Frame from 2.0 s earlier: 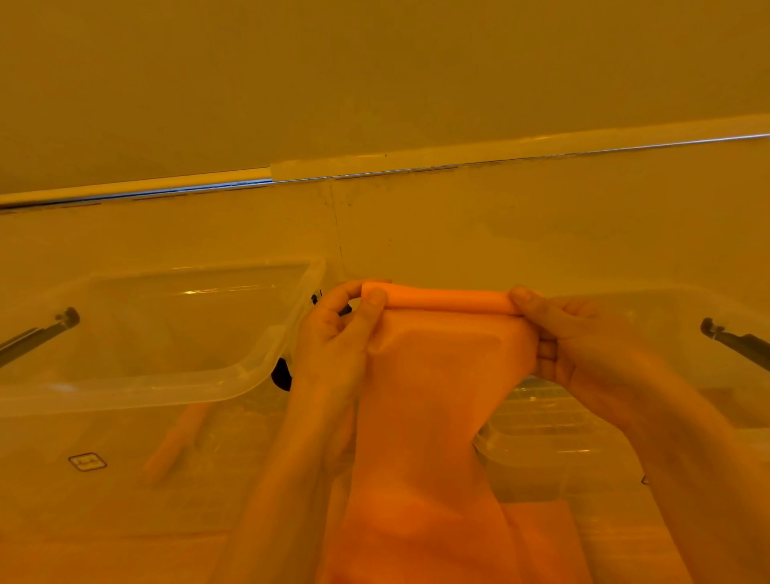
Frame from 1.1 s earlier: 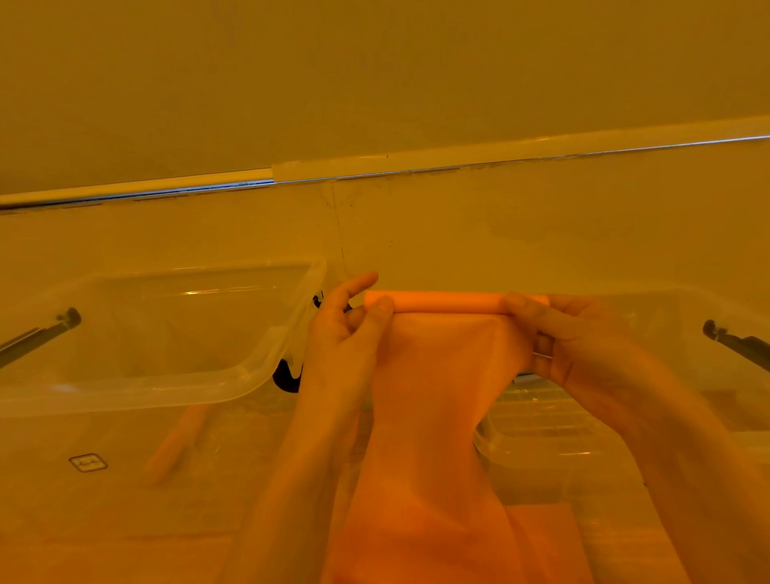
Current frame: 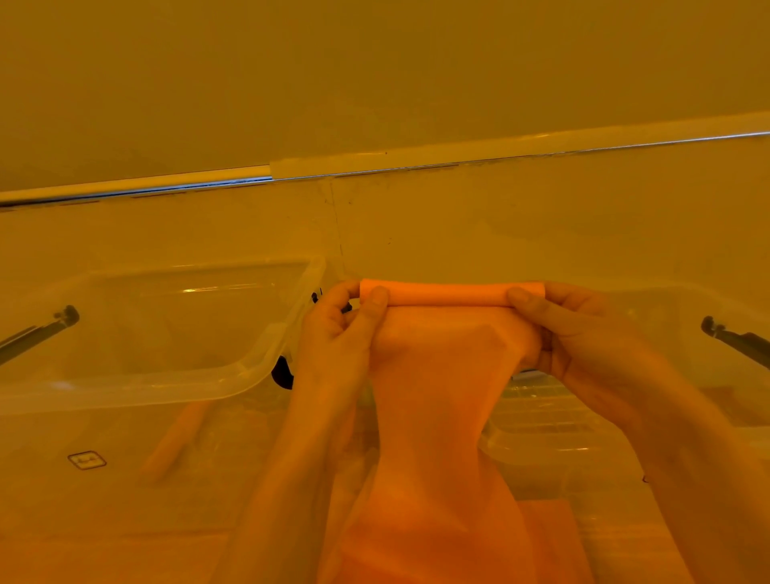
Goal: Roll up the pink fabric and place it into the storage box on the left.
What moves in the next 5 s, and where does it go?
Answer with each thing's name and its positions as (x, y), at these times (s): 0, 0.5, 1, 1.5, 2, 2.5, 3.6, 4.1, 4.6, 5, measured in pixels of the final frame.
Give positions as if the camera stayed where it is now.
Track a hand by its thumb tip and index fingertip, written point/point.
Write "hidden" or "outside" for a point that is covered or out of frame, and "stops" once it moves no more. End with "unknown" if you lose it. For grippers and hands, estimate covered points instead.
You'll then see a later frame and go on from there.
left hand: (380, 285)/(390, 281) (382, 289)/(388, 277) (383, 296)/(385, 278) (372, 287)/(380, 273) (385, 286)/(393, 300) (391, 286)/(402, 287) (373, 293)/(388, 271) (381, 285)/(395, 302) (376, 282)/(400, 292) (385, 286)/(404, 289)
right hand: (510, 292)/(485, 292) (509, 298)/(485, 295) (504, 315)/(485, 288) (504, 304)/(483, 309) (504, 307)/(480, 293) (504, 306)/(484, 290) (501, 303)/(480, 295) (499, 309)/(483, 285) (499, 304)/(481, 290) (501, 292)/(478, 311)

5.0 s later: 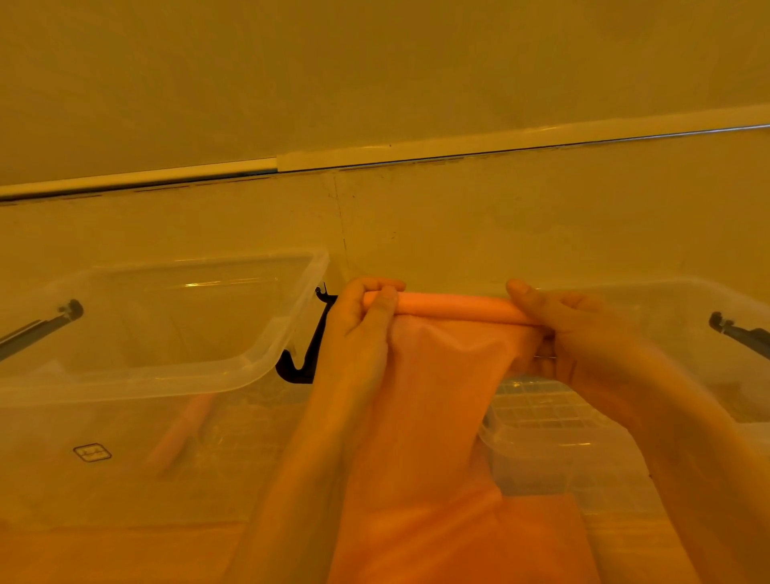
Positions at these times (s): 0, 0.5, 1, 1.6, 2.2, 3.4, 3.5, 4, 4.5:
pink fabric strip: (431, 418) (430, 412) (428, 417) (453, 541) hidden hidden hidden hidden hidden
left hand: (390, 279)/(409, 282) (383, 279)/(403, 278) (362, 273)/(378, 271) (300, 267)/(345, 239) (343, 214)/(380, 140) (352, 322)/(389, 230) (341, 298)/(349, 212) (311, 336)/(350, 309) unknown
right hand: (508, 285)/(484, 306) (504, 297)/(489, 280) (495, 288)/(480, 283) (528, 295)/(494, 269) unknown

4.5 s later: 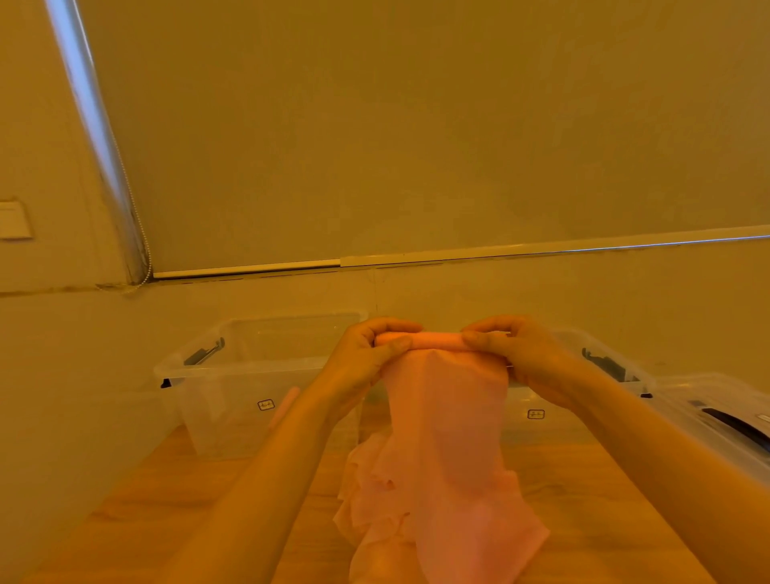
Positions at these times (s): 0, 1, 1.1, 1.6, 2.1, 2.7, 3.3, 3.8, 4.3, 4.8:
left hand: (413, 336)/(420, 325) (409, 328)/(414, 314) (410, 331)/(414, 316) (416, 340)/(412, 315) (415, 337)/(408, 322) (403, 335)/(405, 312) (407, 349)/(408, 332) (407, 339)/(408, 323) stops
right hand: (459, 334)/(459, 331) (460, 322)/(461, 319) (459, 325)/(460, 323) (456, 329)/(457, 315) (457, 322)/(457, 318) (451, 331)/(452, 329) (456, 331)/(456, 332) (455, 333)/(454, 331) (457, 327)/(453, 330) (456, 338)/(456, 321)

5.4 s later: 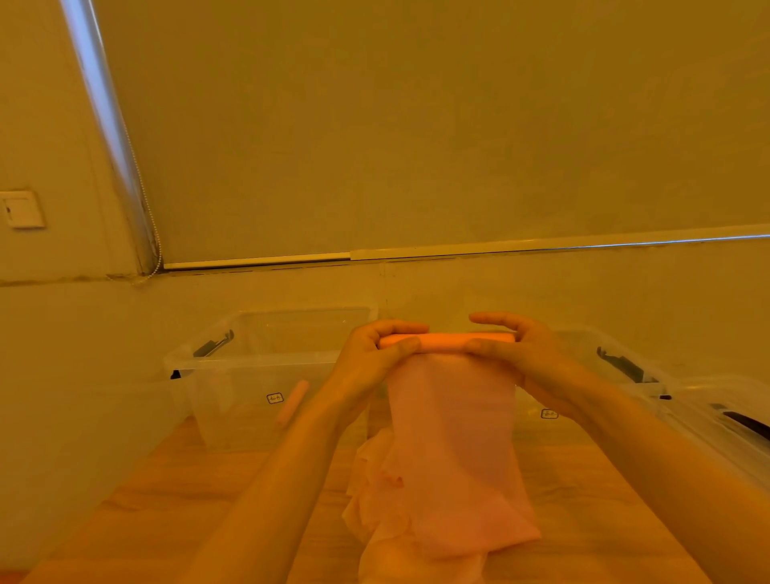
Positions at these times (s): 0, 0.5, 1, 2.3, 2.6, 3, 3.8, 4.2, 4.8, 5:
pink fabric strip: (455, 434) (465, 431) (462, 427) (459, 417) stops
left hand: (420, 338)/(426, 328) (419, 333)/(422, 321) (428, 350)/(429, 326) (426, 343)/(419, 320) (414, 323)/(418, 314) (417, 327)/(414, 314) (417, 336)/(413, 332) (425, 341)/(421, 330) stops
right hand: (462, 343)/(465, 317) (469, 340)/(470, 315) (465, 339)/(468, 329) (467, 341)/(467, 329) (463, 344)/(467, 319) (467, 340)/(471, 320) (471, 346)/(471, 335) stops

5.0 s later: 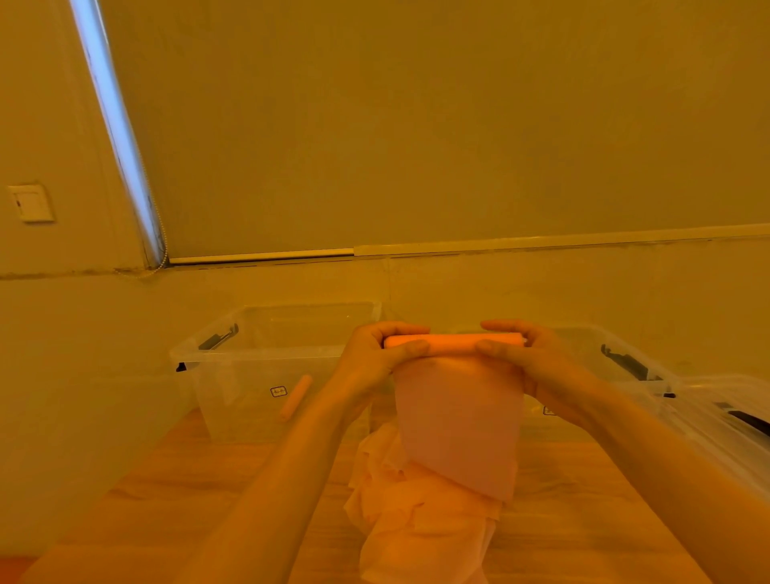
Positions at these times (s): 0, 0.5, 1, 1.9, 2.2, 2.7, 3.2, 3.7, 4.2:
pink fabric strip: (460, 407) (464, 409) (460, 411) (465, 412) (464, 416) (465, 418) (463, 423) (467, 420) (473, 416)
left hand: (431, 338)/(429, 326) (428, 328)/(428, 310) (430, 340)/(431, 329) (432, 346)/(435, 335) (430, 343)/(429, 325) stops
right hand: (474, 345)/(476, 325) (473, 336)/(473, 333) (472, 341)/(471, 340) (477, 342)/(478, 320) (477, 352)/(475, 331) stops

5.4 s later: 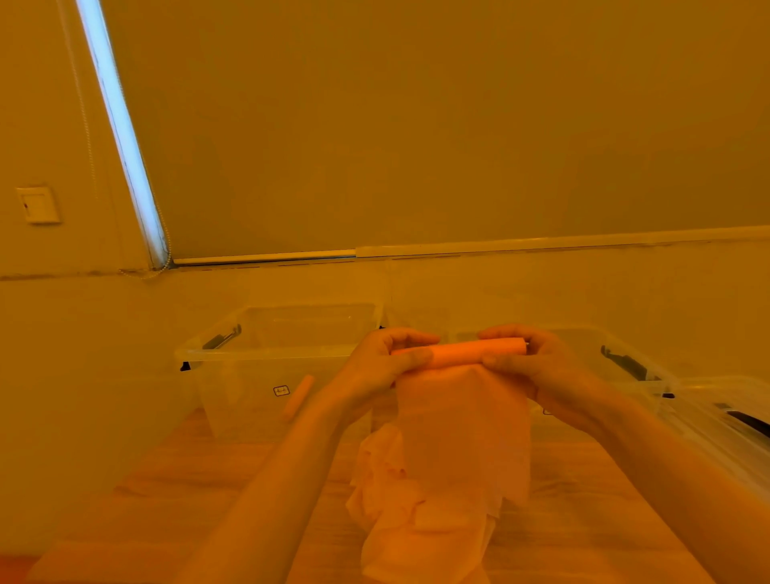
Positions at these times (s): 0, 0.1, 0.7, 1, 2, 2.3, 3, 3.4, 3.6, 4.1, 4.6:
pink fabric strip: (464, 413) (460, 413) (457, 401) (471, 400) (461, 393) (453, 397) (453, 388) (453, 387) (451, 384) (456, 380) (448, 372)
left hand: (435, 350)/(441, 337) (434, 350)/(441, 337) (432, 343)/(430, 325) (436, 344)/(424, 310) (430, 348)/(432, 333) (428, 347)/(433, 338) (425, 358)/(433, 349) (428, 363)/(426, 347) (425, 364)/(426, 345) (428, 366)/(430, 351) (423, 367)/(424, 348)
right hand: (483, 362)/(477, 338) (480, 360)/(476, 342) (479, 345)/(470, 339) (483, 336)/(479, 334) (480, 358)/(477, 347) (478, 363)/(478, 344) (478, 370)/(473, 345) (477, 368)/(475, 346) (476, 371)/(472, 356) (483, 364)/(479, 350) (483, 364)/(478, 349)

